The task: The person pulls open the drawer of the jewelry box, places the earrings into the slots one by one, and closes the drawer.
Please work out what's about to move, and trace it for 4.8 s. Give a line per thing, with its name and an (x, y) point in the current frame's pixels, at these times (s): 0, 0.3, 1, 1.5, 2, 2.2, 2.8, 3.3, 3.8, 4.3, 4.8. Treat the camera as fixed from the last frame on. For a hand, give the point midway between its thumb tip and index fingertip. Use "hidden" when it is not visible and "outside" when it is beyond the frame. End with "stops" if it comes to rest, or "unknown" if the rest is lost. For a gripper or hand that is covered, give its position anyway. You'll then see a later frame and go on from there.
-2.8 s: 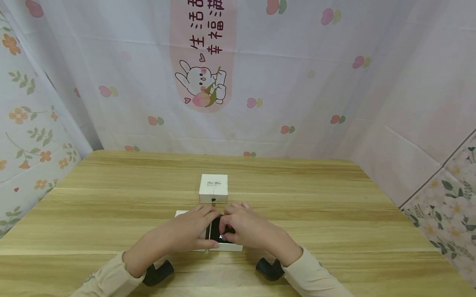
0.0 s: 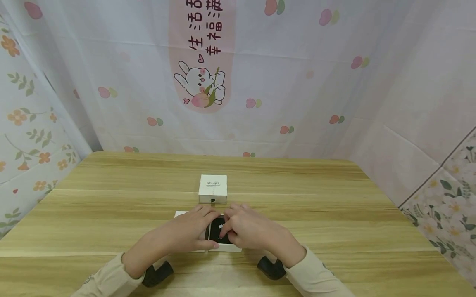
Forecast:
left hand: (222, 231) (222, 232) (221, 230) (222, 229) (210, 225) (200, 225) (193, 232) (193, 232) (196, 233) stops

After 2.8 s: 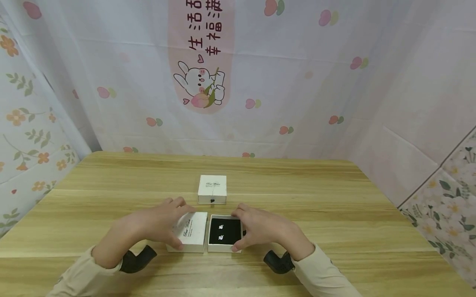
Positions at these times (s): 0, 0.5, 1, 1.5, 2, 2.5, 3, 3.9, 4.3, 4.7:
white jewelry box sleeve: (188, 230) (189, 230) (191, 231) (192, 231) (194, 232) (198, 233) stops
left hand: (192, 232) (193, 233) (195, 233) (196, 233) (198, 233) (202, 234) stops

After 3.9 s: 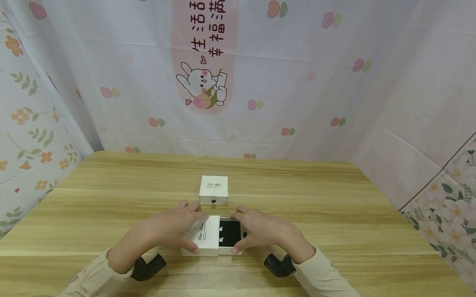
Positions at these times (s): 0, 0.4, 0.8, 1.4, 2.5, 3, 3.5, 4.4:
right hand: (233, 235) (231, 234) (228, 234) (227, 233) (224, 233) (222, 232) (220, 232) (228, 220)

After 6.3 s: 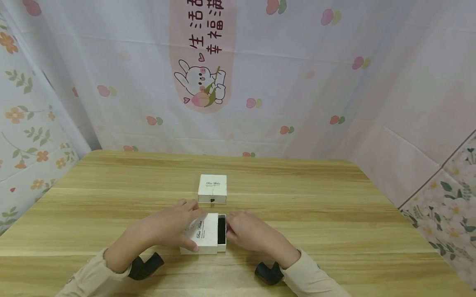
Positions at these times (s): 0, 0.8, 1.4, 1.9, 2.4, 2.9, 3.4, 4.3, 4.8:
right hand: (232, 233) (228, 233) (228, 234) (226, 234) (225, 234) (225, 234) (226, 233) (220, 225) (225, 228)

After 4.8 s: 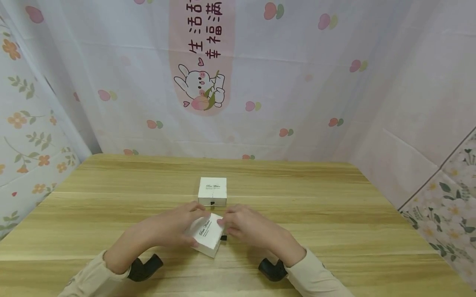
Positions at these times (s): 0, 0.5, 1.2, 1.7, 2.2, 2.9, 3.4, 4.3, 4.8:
white jewelry box sleeve: (205, 233) (207, 228) (210, 226) (210, 226) (220, 227) (235, 228) (241, 225) (245, 214) (246, 206)
white drawer with black insert: (222, 238) (217, 241) (214, 243) (214, 243) (224, 244) (237, 244) (243, 241) (247, 228) (247, 219)
left hand: (205, 231) (205, 227) (208, 231) (208, 232) (218, 233) (232, 234) (239, 230) (244, 219) (244, 210)
right hand: (225, 230) (227, 235) (226, 239) (226, 238) (234, 236) (246, 237) (252, 234) (255, 222) (255, 212)

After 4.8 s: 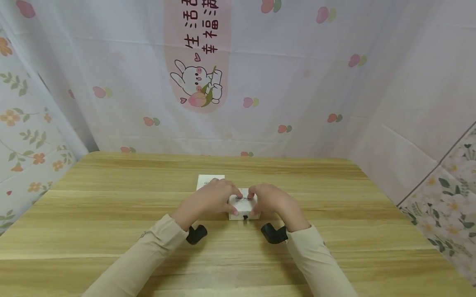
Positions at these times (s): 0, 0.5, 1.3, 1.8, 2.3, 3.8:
white jewelry box sleeve: (244, 203) (243, 197) (241, 191) (240, 189) (240, 189) hidden
white drawer with black insert: (245, 216) (244, 209) (241, 201) (241, 201) (241, 201) hidden
left hand: (242, 207) (242, 200) (240, 194) stops
right hand: (253, 209) (251, 202) (250, 196) stops

